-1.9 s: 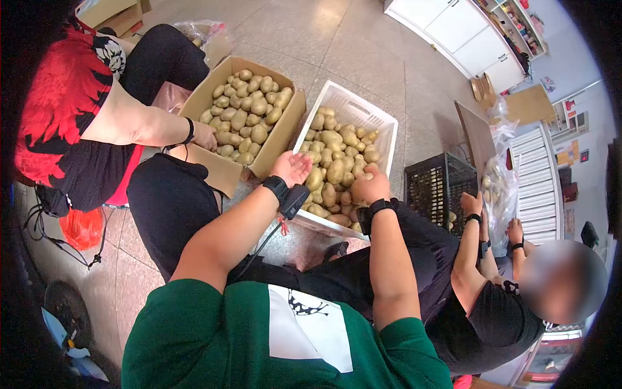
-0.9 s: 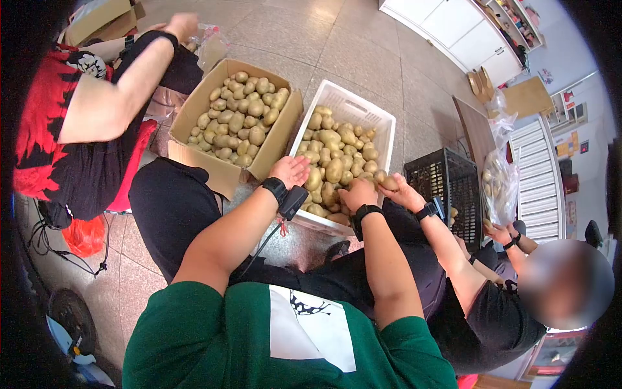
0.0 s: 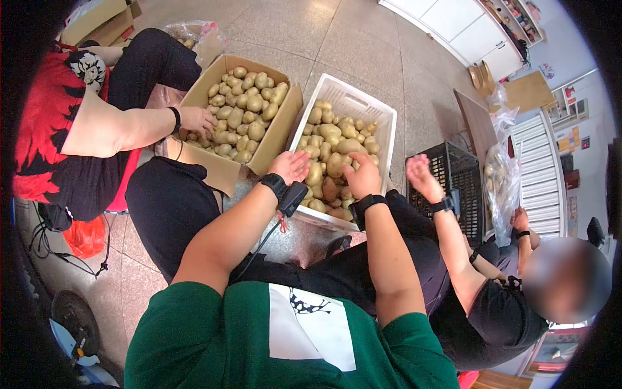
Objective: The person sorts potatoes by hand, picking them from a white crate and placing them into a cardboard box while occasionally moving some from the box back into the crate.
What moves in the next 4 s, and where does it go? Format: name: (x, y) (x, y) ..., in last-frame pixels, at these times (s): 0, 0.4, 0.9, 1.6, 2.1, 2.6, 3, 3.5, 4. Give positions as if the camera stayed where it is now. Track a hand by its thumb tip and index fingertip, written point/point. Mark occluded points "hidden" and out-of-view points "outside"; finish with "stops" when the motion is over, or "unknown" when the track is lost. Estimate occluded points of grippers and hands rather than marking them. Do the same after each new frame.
yellow oval potato: hidden hidden hidden (332, 177) (310, 174) (284, 146) (247, 143) (243, 145) (208, 135)
left hand: (292, 153)/(303, 153) (293, 153)/(302, 153) (292, 154)/(302, 154) (312, 163)/(316, 167) (313, 155)/(324, 160) (281, 130)/(285, 134) (238, 132)/(244, 136) (234, 140)/(241, 146) (239, 141)/(248, 140)
right hand: (347, 166)/(353, 156) (349, 189)/(360, 177) (346, 191)/(348, 180) (336, 179)/(341, 166) (323, 174)/(323, 167) (326, 170)/(327, 164) (326, 177)/(327, 170) (326, 181)/(329, 173) (325, 182)/(328, 174)

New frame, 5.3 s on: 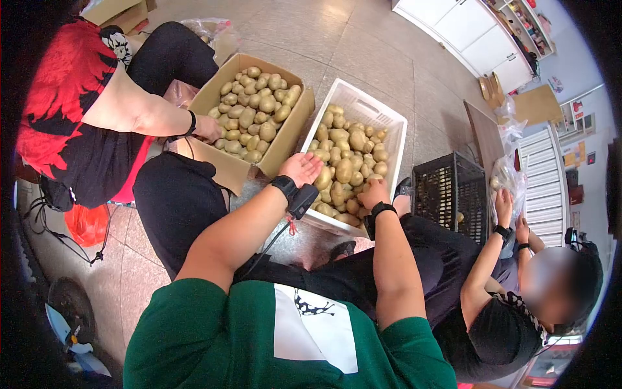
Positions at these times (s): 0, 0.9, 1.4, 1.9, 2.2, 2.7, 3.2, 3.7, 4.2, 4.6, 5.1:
brown potato: hidden (344, 171) (317, 169) (279, 148) (267, 146) (263, 148) (261, 146) (260, 142) (263, 145) (266, 146) (269, 147)
left hand: (303, 153)/(311, 154) (313, 158)/(318, 161) (320, 153)/(325, 158) (280, 132)/(280, 138) (262, 132)/(263, 139) (256, 136)/(260, 142) (253, 136)/(264, 137) (256, 139)/(264, 142) (258, 141)/(269, 144) (263, 139)/(272, 140) (258, 134)/(264, 139)
right hand: (362, 195)/(370, 180) (346, 183)/(348, 166) (336, 176)/(335, 166) (339, 179)/(340, 172) (338, 181)/(339, 175) (337, 185)/(333, 176) (313, 314)/(296, 302) (354, 339)/(342, 329) (358, 310)/(349, 299) (354, 289)/(345, 277) (358, 235)/(352, 224)

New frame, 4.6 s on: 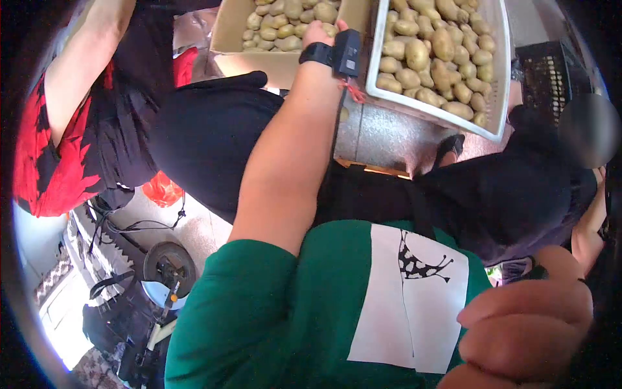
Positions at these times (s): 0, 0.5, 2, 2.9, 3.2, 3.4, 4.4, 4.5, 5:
left hand: (321, 23)/(334, 21) (310, 19)/(323, 23) (327, 26)/(338, 23) (392, 32)/(406, 39) (393, 36)/(405, 41) (393, 35)/(405, 40) (398, 37)/(407, 40) (399, 38)/(408, 40) (402, 33)/(416, 38)
right hand: (483, 324)/(477, 308) (539, 262)/(537, 231) (451, 64)/(463, 39) (456, 78)/(462, 67) (455, 88)/(466, 65) (452, 93)/(463, 68) (455, 79)/(456, 63) (454, 72)/(456, 53) (430, 73)/(421, 46)

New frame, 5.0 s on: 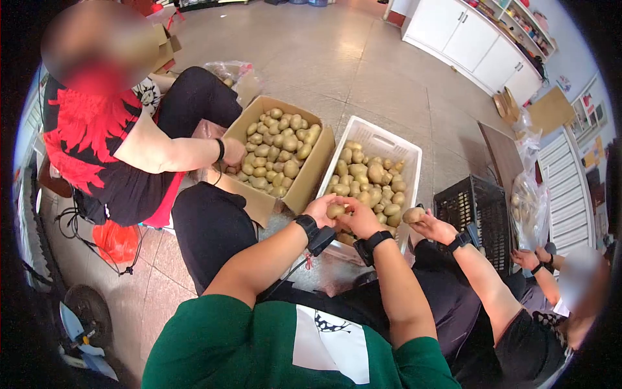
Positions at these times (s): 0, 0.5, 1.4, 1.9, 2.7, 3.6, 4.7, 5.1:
tan potato: (335, 210) (322, 191) (279, 179) hidden hidden hidden hidden hidden
small tan potato: hidden hidden hidden hidden (319, 194) (275, 182) (281, 181) hidden
left hand: (334, 193)/(342, 197) (325, 182)/(322, 179) (270, 175)/(285, 176) (304, 181)/(309, 182) (322, 182)/(324, 185) (264, 178)/(270, 184) (278, 178)/(284, 175) (314, 182)/(322, 182)
right hand: (343, 218)/(341, 202) (353, 210)/(354, 213) (349, 221)/(352, 222) (351, 220)/(353, 223) (355, 202)/(355, 202) (354, 219)/(365, 204) (357, 216)/(363, 206) (382, 209)/(391, 204)

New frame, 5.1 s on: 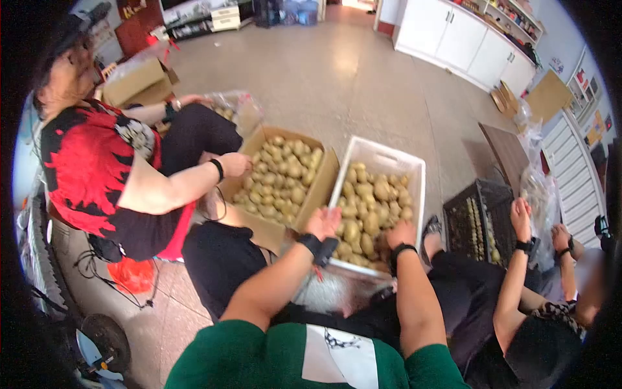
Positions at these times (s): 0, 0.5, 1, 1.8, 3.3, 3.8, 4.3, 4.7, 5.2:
large round potato: hidden hidden hidden (350, 229) (279, 209) (281, 210) (266, 207) (253, 205) hidden
left hand: (321, 209)/(328, 208) (326, 214)/(336, 216) (333, 219)/(341, 220) (342, 209)/(348, 212) (266, 205)/(276, 209) (271, 207)/(281, 208) (275, 205)/(283, 204) (305, 204)/(314, 205) (336, 217)/(345, 220)
right hand: (389, 228)/(399, 222) (383, 240)/(399, 229) (373, 241)/(388, 232) (363, 226)/(364, 223) (362, 238)/(369, 230) (362, 240)/(369, 231) (373, 223)/(376, 216) (379, 231)/(387, 216) (374, 230)/(377, 219)

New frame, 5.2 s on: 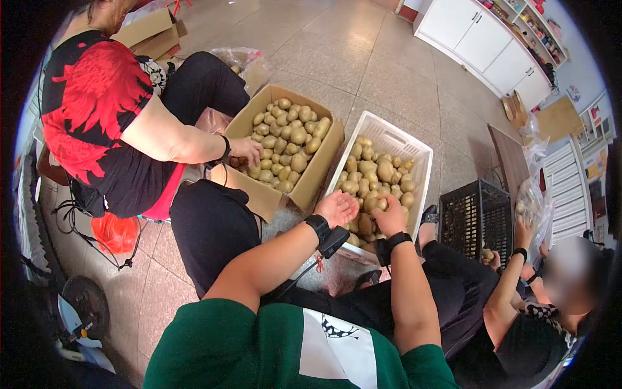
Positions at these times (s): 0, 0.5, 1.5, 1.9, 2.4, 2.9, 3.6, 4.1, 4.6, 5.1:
round tan potato: (382, 203) (344, 206) (287, 175) (281, 172) hidden hidden hidden hidden hidden hidden
oblong brown potato: hidden hidden hidden hidden hidden hidden (368, 206) (335, 195) (297, 183) (291, 178)
left hand: (340, 190)/(347, 195) (345, 187)/(353, 192) (281, 165)/(283, 170) (276, 171)/(282, 172) (301, 171)/(306, 169) (324, 180)/(328, 181) (340, 193)/(345, 194) (335, 181)/(339, 185) (288, 171)/(298, 177) (282, 172)/(292, 178)
right hand: (377, 210)/(382, 199) (359, 202)/(360, 196) (373, 218)/(382, 208) (373, 220)/(383, 209) (373, 219)/(383, 211) (372, 225)/(379, 216) (367, 206)/(369, 199) (372, 207)/(377, 198) (366, 226)/(379, 211) (367, 226)/(378, 214)

